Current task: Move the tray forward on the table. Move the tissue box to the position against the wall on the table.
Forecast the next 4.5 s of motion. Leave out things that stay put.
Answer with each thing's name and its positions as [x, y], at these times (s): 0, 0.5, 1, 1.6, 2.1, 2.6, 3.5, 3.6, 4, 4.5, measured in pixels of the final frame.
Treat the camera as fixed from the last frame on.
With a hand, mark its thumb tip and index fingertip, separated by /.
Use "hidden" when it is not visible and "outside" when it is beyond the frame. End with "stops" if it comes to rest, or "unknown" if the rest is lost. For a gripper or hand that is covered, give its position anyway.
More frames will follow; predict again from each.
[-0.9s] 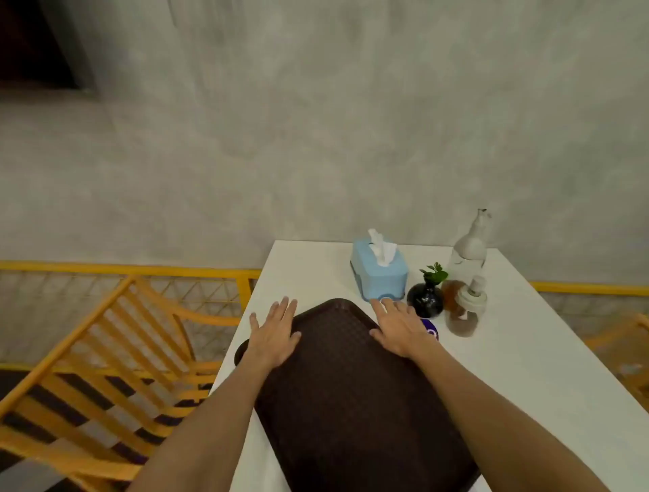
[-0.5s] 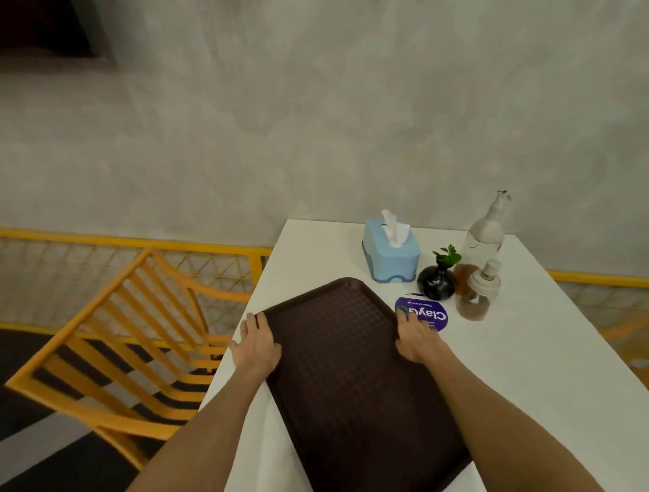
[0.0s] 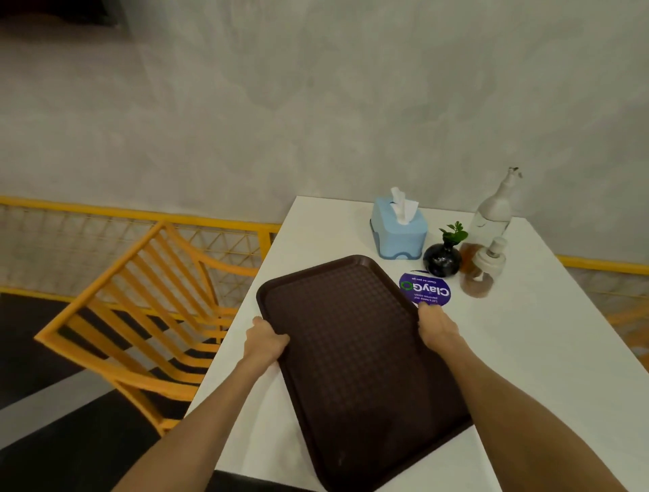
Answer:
dark brown plastic tray: [360, 360] [340, 352] [325, 341] [326, 335] [322, 332] [332, 339] stops
light blue tissue box: [399, 228] [399, 228] [399, 228] [399, 228] [399, 228] [399, 228] [390, 221] [379, 220] [333, 208] [324, 198]
left hand: [285, 337]/[267, 326] [269, 330]/[262, 330] [259, 299]/[252, 291] [256, 295]/[250, 286] [273, 271]/[263, 254] [329, 203]/[321, 198] [376, 197]/[369, 198] [365, 196]/[356, 199] [319, 194]/[304, 199] [308, 185]/[295, 192]
right hand: [422, 322]/[423, 310] [406, 336]/[415, 334] [378, 325]/[392, 320] [375, 325]/[388, 318] [386, 305]/[399, 295] [393, 243]/[407, 240] [389, 219]/[412, 223] [387, 217]/[405, 219] [353, 198]/[363, 199] [342, 186]/[353, 189]

